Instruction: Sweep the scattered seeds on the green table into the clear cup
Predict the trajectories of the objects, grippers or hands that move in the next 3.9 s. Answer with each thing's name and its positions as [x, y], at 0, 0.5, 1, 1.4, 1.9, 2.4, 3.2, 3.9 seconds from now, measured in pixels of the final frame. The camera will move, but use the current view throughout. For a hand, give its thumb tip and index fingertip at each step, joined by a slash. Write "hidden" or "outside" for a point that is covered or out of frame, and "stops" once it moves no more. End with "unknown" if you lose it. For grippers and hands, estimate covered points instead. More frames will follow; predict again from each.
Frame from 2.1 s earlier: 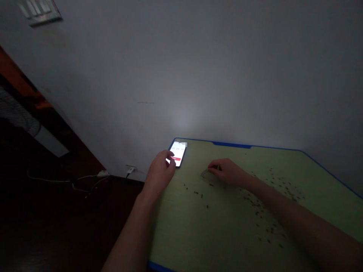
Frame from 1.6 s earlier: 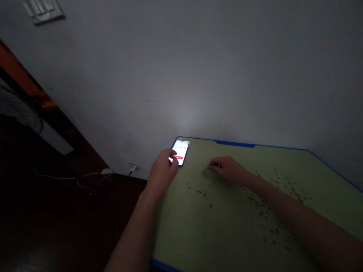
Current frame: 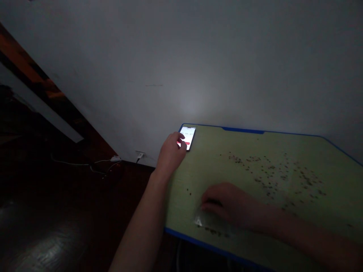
clear plastic scraper: [209, 221] [210, 233] [191, 182] [201, 223] [214, 240] [201, 156] [274, 136] [258, 153]
right hand: [203, 207]/[204, 210] [205, 220]/[207, 227] [186, 174]/[187, 176] [191, 211]/[192, 213] [209, 230]/[214, 233] [200, 152]/[202, 150] [277, 128]/[275, 133] [267, 154]/[262, 156]

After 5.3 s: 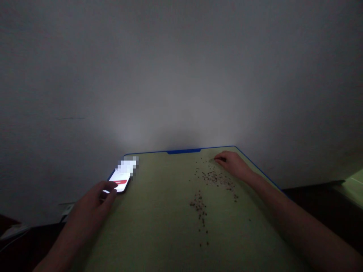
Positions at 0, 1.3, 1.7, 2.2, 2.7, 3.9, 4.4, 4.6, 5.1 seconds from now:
clear plastic scraper: [216, 162] hidden hidden [165, 184] [159, 202] [181, 227] [178, 221] [182, 216] [181, 221]
scattered seeds: [211, 189] hidden hidden [203, 201] [202, 205] [209, 202] [208, 202] [205, 198] [208, 197]
left hand: [117, 190]/[115, 189] [118, 192]/[117, 191] [118, 192]/[120, 191] [125, 193]/[129, 192] [135, 195]/[138, 196] stops

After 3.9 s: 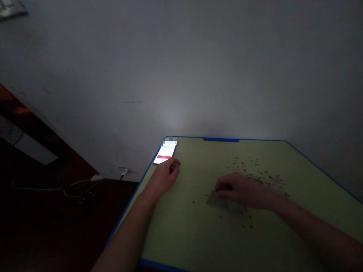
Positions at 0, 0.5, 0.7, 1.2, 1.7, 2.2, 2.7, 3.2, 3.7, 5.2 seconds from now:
clear plastic scraper: [219, 201] [216, 195] [221, 192] [218, 196] [218, 201] [219, 193] [221, 198] [231, 198] [263, 245] [206, 208]
right hand: [219, 194]/[219, 197] [216, 187]/[215, 190] [218, 186]/[219, 189] [216, 189]/[217, 192] [215, 194]/[216, 197] [216, 190]/[218, 194] [218, 193]/[220, 197] [232, 197]/[236, 202] [261, 231]/[254, 225] [204, 196]/[203, 194]

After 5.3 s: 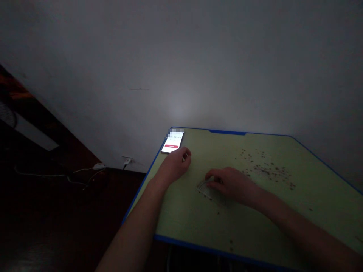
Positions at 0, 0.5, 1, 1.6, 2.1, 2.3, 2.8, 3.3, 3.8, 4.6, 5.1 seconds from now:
clear plastic scraper: [210, 192] [208, 226] [205, 233] [203, 233] [193, 198] [202, 185] [257, 167] [245, 135] [266, 170] [248, 167] [263, 142]
scattered seeds: [265, 172] [262, 173] [263, 172] [264, 171] [264, 171] [264, 171] [264, 171] [264, 171] [266, 179] [254, 189] [270, 179]
left hand: [189, 158]/[190, 157] [189, 157]/[191, 157] [189, 158]/[191, 158] [189, 158]/[191, 158] [186, 152]/[186, 152] [182, 148]/[182, 148] [183, 149]/[182, 148] [183, 150]/[180, 151] [187, 151]/[184, 152] [188, 152]/[186, 155] [187, 152]/[183, 153]
right hand: [209, 185]/[206, 182] [203, 217]/[199, 219] [202, 224]/[196, 228] [194, 225]/[191, 227] [194, 193]/[193, 192] [203, 177]/[204, 177] [257, 159]/[258, 163] [249, 135]/[247, 137] [270, 165]/[258, 165] [254, 167]/[242, 170] [269, 141]/[258, 141]

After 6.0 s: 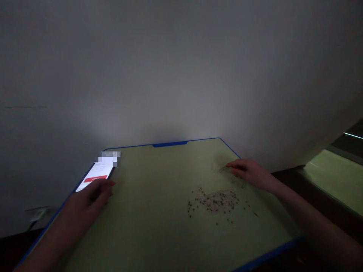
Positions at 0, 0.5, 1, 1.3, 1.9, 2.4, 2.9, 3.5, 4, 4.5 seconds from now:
clear plastic scraper: [231, 174] [224, 189] [261, 194] [256, 220] [223, 243] [189, 243] [188, 251] [184, 231] [177, 198] [170, 196]
scattered seeds: [218, 202] [216, 202] [213, 201] [212, 200] [212, 201] [212, 202] [210, 204] [211, 204] [207, 209] [202, 211]
left hand: [114, 187]/[113, 187] [114, 189]/[115, 187] [115, 189]/[115, 186] [116, 189]/[116, 185] [116, 189]/[118, 186] [116, 192]/[120, 190] stops
right hand: [231, 171]/[226, 170] [224, 183]/[220, 183] [257, 184]/[257, 188] [256, 210]/[252, 211] [224, 231]/[221, 227] [192, 227]/[189, 222] [187, 230]/[182, 226] [185, 217]/[181, 213] [175, 184]/[173, 186] [168, 185]/[166, 185]

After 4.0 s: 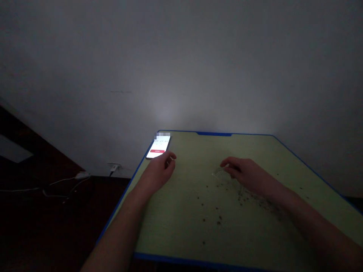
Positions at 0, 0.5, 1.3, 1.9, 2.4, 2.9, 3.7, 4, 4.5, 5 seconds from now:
clear plastic scraper: [224, 180] [214, 177] [216, 189] [214, 210] [202, 234] [196, 253] [220, 185] [204, 184] [186, 206] [182, 248]
scattered seeds: [258, 199] [250, 199] [212, 218] [265, 201] [261, 202] [258, 202] [273, 198] [263, 193] [261, 200] [263, 201]
right hand: [225, 167]/[220, 169] [214, 167]/[211, 167] [215, 183]/[211, 185] [217, 198]/[212, 198] [202, 220]/[196, 222] [194, 237]/[189, 244] [221, 173]/[217, 174] [205, 173]/[202, 173] [185, 195]/[183, 196] [192, 238]/[190, 241]

